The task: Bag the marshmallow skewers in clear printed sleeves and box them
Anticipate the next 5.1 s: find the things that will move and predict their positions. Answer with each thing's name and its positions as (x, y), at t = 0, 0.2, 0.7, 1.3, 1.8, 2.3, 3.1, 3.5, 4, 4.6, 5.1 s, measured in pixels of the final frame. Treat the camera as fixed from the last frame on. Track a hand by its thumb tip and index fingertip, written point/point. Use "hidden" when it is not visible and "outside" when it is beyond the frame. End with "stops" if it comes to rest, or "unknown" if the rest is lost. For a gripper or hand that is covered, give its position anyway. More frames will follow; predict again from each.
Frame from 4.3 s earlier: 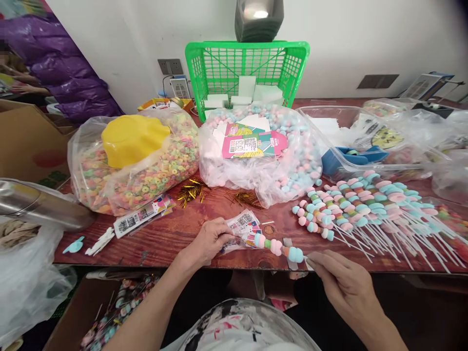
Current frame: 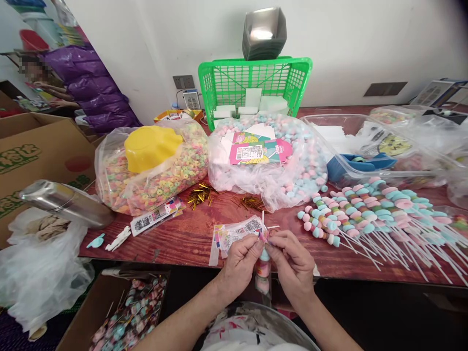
pastel marshmallow skewer: (263, 270) (270, 276) (247, 282) (218, 272) (198, 265) (207, 261) (248, 245) (246, 273) (239, 291) (262, 213) (259, 236)
clear printed sleeve: (263, 274) (270, 280) (245, 286) (216, 276) (196, 269) (205, 264) (250, 244) (244, 275) (235, 291) (260, 214) (259, 236)
gold twist tie: hidden hidden hidden hidden hidden (231, 201) (256, 236) (271, 261) (271, 302) (277, 208) hidden
left hand: (264, 241)/(267, 260) (270, 245)/(270, 263) (271, 254)/(270, 266) (245, 276)/(248, 278) (206, 236)/(212, 249) (220, 232)/(222, 246) (254, 229)/(254, 244) (267, 262)/(267, 272) (274, 304)/(267, 303) (271, 242)/(278, 241) (264, 239)/(269, 218)
right hand: (272, 244)/(267, 243) (272, 242)/(267, 239) (286, 255)/(266, 249) (252, 263)/(257, 278) (235, 204)/(234, 208) (236, 207)/(232, 210) (262, 236)/(260, 235) (275, 262)/(273, 270) (279, 297)/(266, 296) (279, 217)/(275, 223) (264, 230)/(265, 240)

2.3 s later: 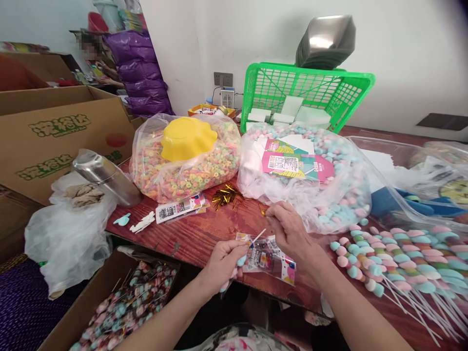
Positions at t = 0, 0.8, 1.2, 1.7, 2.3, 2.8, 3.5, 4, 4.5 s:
pastel marshmallow skewer: (234, 272) (284, 269) (283, 303) (279, 325) (303, 236) (303, 263) hidden hidden hidden
clear printed sleeve: (232, 276) (285, 268) (281, 305) (275, 323) (301, 237) (303, 263) hidden hidden hidden
gold twist tie: (264, 212) (293, 260) (315, 298) outside (324, 235) hidden hidden hidden hidden
pastel marshmallow skewer: (359, 274) (359, 274) (359, 274) (359, 274) (359, 274) (359, 274) (359, 274) (355, 270) (365, 286)
left hand: (252, 244)/(250, 260) (292, 252)/(288, 268) (310, 297)/(307, 309) outside (312, 273)/(319, 273) (311, 270)/(317, 245) (274, 274)/(281, 271) (272, 254)/(274, 262) (273, 254)/(272, 262)
right hand: (270, 221)/(263, 222) (300, 262)/(300, 260) (323, 301)/(315, 308) (330, 349)/(311, 341) (326, 247)/(319, 252) (308, 258)/(308, 269) (333, 279)/(324, 278) (400, 282)/(390, 284) (414, 298)/(403, 303)

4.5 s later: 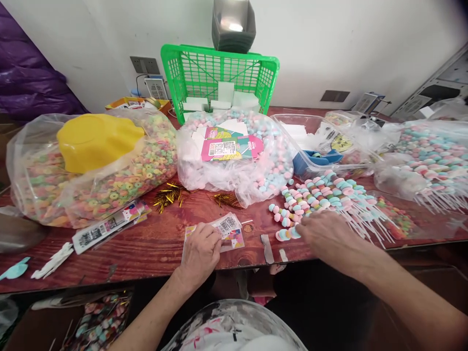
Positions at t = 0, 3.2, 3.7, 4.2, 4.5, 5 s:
pastel marshmallow skewer: (291, 233) (288, 223) stops
pastel marshmallow skewer: hidden (300, 179) (303, 176) (307, 174) (309, 172) (263, 237)
left hand: (219, 238)/(221, 244) (216, 240)/(220, 242) (214, 239)/(220, 241) (215, 240)/(222, 238) (227, 227)/(231, 221) (250, 211)/(258, 215)
right hand: (313, 229)/(309, 235) (310, 178)/(310, 181) unknown

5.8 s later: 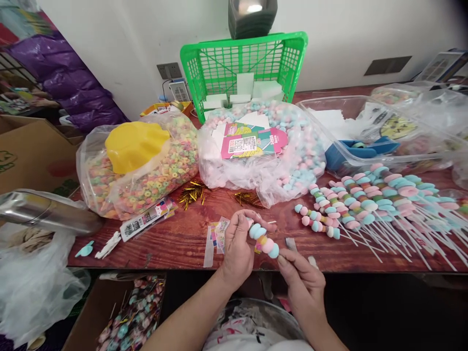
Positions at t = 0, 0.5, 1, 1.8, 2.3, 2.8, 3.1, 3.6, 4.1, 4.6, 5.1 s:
pastel marshmallow skewer: (263, 239) (262, 237) (284, 233) (296, 230) (288, 232) (287, 233) (296, 230) (252, 218) (300, 208) (255, 232) (277, 220)
clear printed sleeve: hidden hidden (248, 227) (248, 231) (253, 229) (253, 230) (249, 230) (248, 244) (253, 242) (257, 255) (264, 247)
left hand: (247, 213)/(257, 219) (257, 214)/(268, 220) (242, 244)/(252, 241) (241, 232)/(245, 240) (246, 238)/(249, 239) (248, 241)/(250, 248) (242, 243)/(249, 246) (259, 244)/(256, 248) (259, 247)/(252, 248) (270, 257)/(263, 253) (270, 246)/(264, 250)
right hand: (279, 261)/(273, 254) (271, 256)/(261, 248) (309, 256)/(302, 253) (312, 259)/(310, 253) (309, 257)/(304, 252) (308, 258)/(302, 253) (310, 257)/(305, 250) (262, 241)/(257, 233) (292, 241)/(293, 239) (276, 243)/(269, 241) (285, 243)/(283, 248)

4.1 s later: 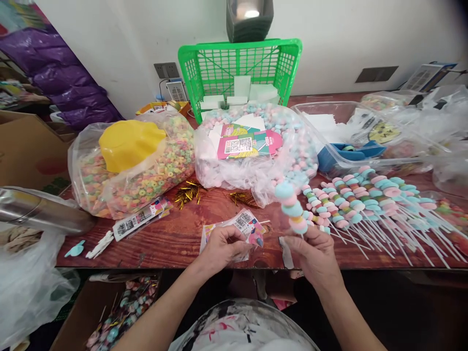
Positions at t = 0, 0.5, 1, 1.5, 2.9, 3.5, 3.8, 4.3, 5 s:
pastel marshmallow skewer: (292, 208) (249, 231) (271, 219) (253, 224) (283, 247) (281, 256) (278, 255) (268, 260) (260, 257)
clear printed sleeve: (247, 241) (250, 253) (258, 245) (257, 246) (246, 242) (252, 249) (259, 252) (261, 261) (261, 258)
left hand: (253, 245)/(246, 247) (264, 255)/(257, 251) (263, 244)/(257, 248) (260, 245)/(260, 248) (242, 240)/(247, 239) (241, 247)/(249, 247) (247, 251)/(256, 248) (276, 282)/(268, 266) (279, 278)/(277, 264)
right hand: (284, 238)/(285, 237) (269, 241)/(263, 239) (277, 241)/(276, 246) (273, 243)/(267, 249) (330, 261)/(316, 254) (331, 266)/(315, 260) (327, 263)/(310, 258) (310, 259)/(292, 258) (275, 250)/(266, 252)

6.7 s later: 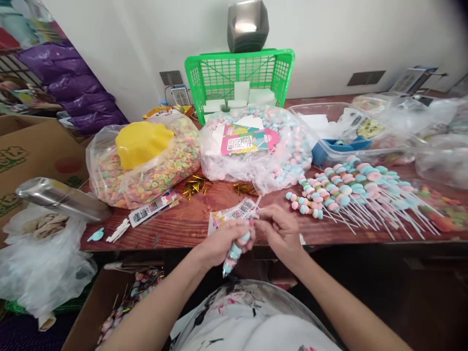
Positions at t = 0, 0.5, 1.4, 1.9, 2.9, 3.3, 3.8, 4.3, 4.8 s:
pastel marshmallow skewer: (236, 251) (240, 290) (211, 246) (192, 246) (239, 238) (238, 242) (240, 241) (249, 233) (240, 258)
clear printed sleeve: (234, 255) (237, 294) (211, 247) (191, 249) (238, 242) (236, 245) (238, 244) (249, 232) (237, 259)
gold twist tie: hidden hidden hidden (237, 185) (248, 215) (246, 219) (252, 219) (256, 226) (260, 240)
left hand: (254, 228)/(251, 241) (276, 274)/(265, 287) (219, 236)/(216, 250) (201, 223)/(203, 232) (247, 215)/(247, 224) (249, 221)/(248, 231) (250, 216)/(247, 231) (255, 220)/(258, 232) (261, 243)/(257, 253)
right hand: (261, 222)/(257, 220) (277, 263)/(272, 267) (237, 204)/(233, 207) (236, 184)/(237, 189) (249, 218)/(240, 214) (252, 220)/(244, 196) (254, 225)/(257, 230) (254, 227)/(253, 231) (270, 243)/(258, 248)

